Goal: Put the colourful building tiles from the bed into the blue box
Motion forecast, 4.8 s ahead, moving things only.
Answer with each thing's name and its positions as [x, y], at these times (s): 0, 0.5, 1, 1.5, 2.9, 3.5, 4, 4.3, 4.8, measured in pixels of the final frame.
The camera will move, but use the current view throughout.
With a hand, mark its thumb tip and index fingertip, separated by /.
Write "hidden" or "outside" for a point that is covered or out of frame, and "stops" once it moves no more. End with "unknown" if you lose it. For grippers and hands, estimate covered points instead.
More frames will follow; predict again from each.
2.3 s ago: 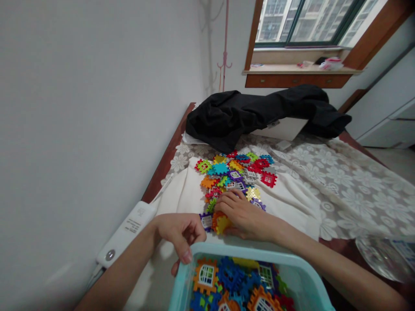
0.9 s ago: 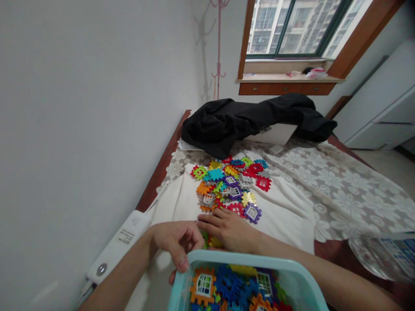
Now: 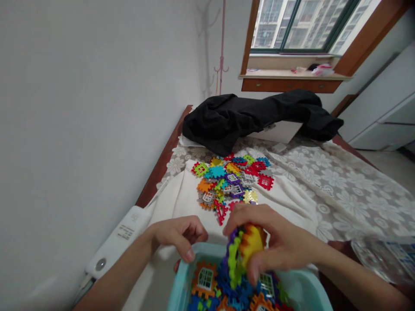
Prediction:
handful of tiles with orange window tile: hidden [216, 199] [223, 205] [224, 205] [220, 210] [220, 215] [220, 216] [220, 217] [238, 196]
right hand: [243, 281]/[219, 240] [213, 234]/[203, 202] [216, 219]/[214, 205] [216, 216]/[215, 191] [215, 223]/[210, 205] [216, 232]/[210, 212] [218, 230]/[215, 212] [219, 228]/[214, 211] [234, 198]/[229, 197]

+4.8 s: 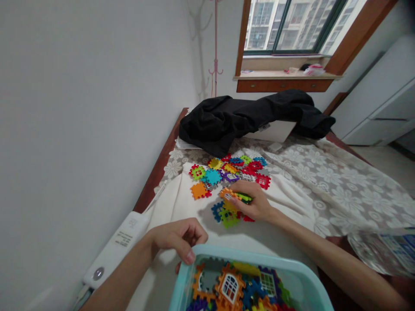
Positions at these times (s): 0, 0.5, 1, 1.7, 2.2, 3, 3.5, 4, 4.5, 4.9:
handful of tiles with orange window tile: [236, 197] [230, 289] hidden hidden hidden hidden hidden hidden hidden hidden
handful of tiles with purple window tile: hidden [234, 181] [221, 180] [224, 184] [224, 190] [225, 199] [228, 202] [276, 211] [209, 279] [209, 279]
right hand: [232, 199]/[227, 198] outside/[210, 270] [217, 210]/[213, 202] [214, 211]/[211, 187] [215, 208]/[211, 188] [219, 206]/[217, 192] [221, 206]/[227, 201] [256, 235]/[271, 214] [288, 295]/[265, 260] [248, 228]/[241, 193]

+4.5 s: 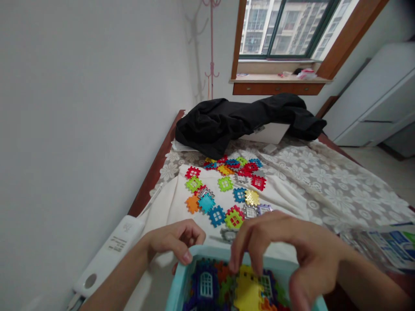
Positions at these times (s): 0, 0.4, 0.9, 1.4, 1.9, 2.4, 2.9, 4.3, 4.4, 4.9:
light blue plastic box: [245, 284] [243, 279] stops
stack of blue, yellow and green tiles: [248, 200] [247, 202] [246, 198] [246, 205] [250, 199] [250, 205] [241, 235] [257, 212] [258, 214] [259, 216]
left hand: [188, 266]/[190, 255] [188, 266]/[190, 256] [188, 265]/[188, 253] [186, 269]/[191, 254] [186, 272]/[184, 261] [184, 281]/[179, 268] [183, 280]/[182, 267] stops
right hand: [279, 293]/[258, 260] [244, 229]/[237, 194] [240, 229]/[233, 200] [240, 224]/[235, 202] [251, 201]/[246, 191] [251, 215]/[242, 199] [243, 252]/[229, 229] [251, 218]/[246, 206] [251, 220]/[247, 208] [251, 223]/[248, 211]

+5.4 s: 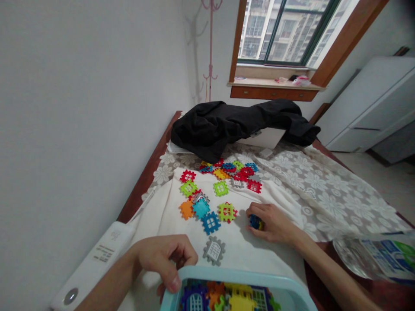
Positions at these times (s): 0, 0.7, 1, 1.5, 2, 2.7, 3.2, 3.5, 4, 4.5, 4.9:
light blue plastic box: [237, 292] [232, 291] [235, 294] [234, 295] [235, 296] [236, 295] [236, 288] [228, 284] [236, 284] [233, 258] [232, 252]
stack of blue, yellow and green tiles: [256, 222] [229, 216] [230, 216] [214, 226] [219, 224] [216, 254] [235, 223] hidden hidden hidden hidden
handful of red and yellow tiles: hidden hidden hidden hidden hidden [220, 174] [220, 174] [220, 174] [220, 174] [219, 173] [226, 167]
left hand: [174, 298]/[175, 279] [174, 299]/[177, 280] [174, 298]/[177, 278] [174, 298]/[176, 279] [174, 300]/[176, 280] [175, 298]/[177, 278] [185, 278]/[182, 265] [191, 263]/[184, 255] [193, 258]/[185, 251] [190, 253]/[183, 247] [189, 252]/[184, 244]
right hand: [249, 227]/[249, 221] [227, 224]/[217, 211] [229, 226]/[216, 210] [214, 237]/[204, 219] [221, 234]/[212, 217] [217, 269]/[202, 252] [234, 247]/[218, 220] outside [226, 191]/[222, 173] [214, 180]/[216, 171] [230, 173]/[219, 165]

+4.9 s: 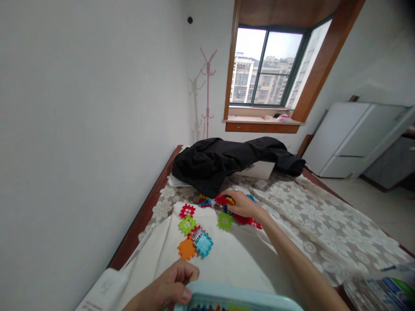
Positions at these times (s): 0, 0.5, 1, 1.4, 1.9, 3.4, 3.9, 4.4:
light blue plastic box: [237, 301] [235, 300] [234, 300] [233, 300] [233, 303] hidden outside outside
handful of red and yellow tiles: [226, 200] [237, 310] hidden hidden hidden hidden hidden hidden
handful of mostly red tiles: hidden [245, 212] [245, 212] [247, 209] [249, 207] [250, 236] outside hidden
right hand: [230, 207]/[219, 199] outside [237, 238]/[227, 206] [240, 218]/[241, 199] [245, 211]/[245, 196] [254, 268]/[240, 236] [203, 249]/[195, 238] [186, 257]/[185, 226]

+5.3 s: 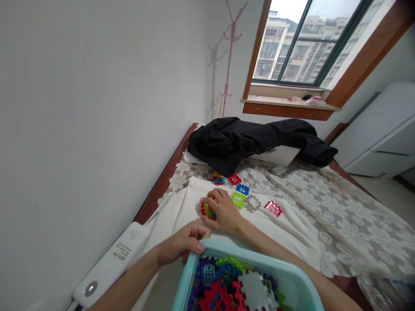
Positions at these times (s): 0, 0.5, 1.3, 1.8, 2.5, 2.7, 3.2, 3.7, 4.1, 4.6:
light blue plastic box: [246, 282] [247, 283] [248, 285] [246, 287] [248, 292] [245, 291] [248, 290] [249, 290] [248, 290] [247, 286]
handful of orange, green and turquoise tiles: [208, 210] [209, 214] [217, 214] hidden hidden hidden hidden hidden hidden hidden
bunch of red, grey, green and blue tiles: hidden hidden [275, 209] [276, 204] [254, 203] [255, 202] [239, 202] [243, 182] [231, 177] hidden
right hand: [202, 218]/[202, 204] [202, 226]/[200, 206] [213, 224]/[207, 212] [269, 204]/[269, 199] [248, 205]/[246, 193] [249, 205]/[249, 196] [236, 204]/[233, 190] [239, 186]/[241, 179] [230, 181]/[230, 173] [214, 180]/[221, 178]

